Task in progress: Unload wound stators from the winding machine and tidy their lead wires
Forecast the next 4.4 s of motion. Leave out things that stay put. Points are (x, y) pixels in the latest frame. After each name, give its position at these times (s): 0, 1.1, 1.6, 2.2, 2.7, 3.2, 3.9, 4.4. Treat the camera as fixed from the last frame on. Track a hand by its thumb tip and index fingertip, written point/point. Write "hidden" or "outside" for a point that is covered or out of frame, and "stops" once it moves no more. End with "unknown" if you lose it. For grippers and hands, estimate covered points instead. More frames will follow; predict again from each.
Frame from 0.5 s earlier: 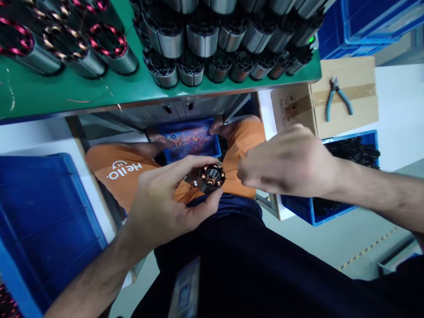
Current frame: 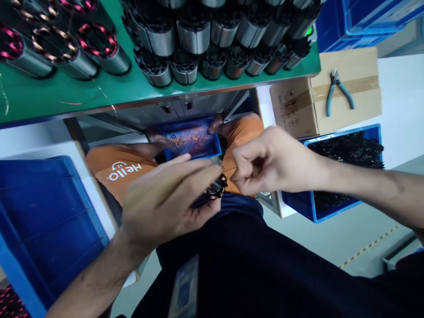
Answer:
copper-wound steel stator: (213, 184) (168, 183) (172, 174) (155, 178) (156, 186) (159, 188) (158, 165) (160, 161)
teal-handled wire cutters: (337, 87) (337, 87) (322, 100) (299, 117) (196, 181) (197, 182) (191, 170) (191, 170)
left hand: (214, 189)/(220, 173) (185, 192)/(178, 183) (187, 180)/(177, 172) (183, 177)/(162, 175) (179, 183)/(161, 187) (181, 188)/(170, 188) (155, 165)/(162, 168) (157, 157)/(168, 163)
right hand: (226, 190)/(246, 187) (321, 100)/(332, 80) unknown

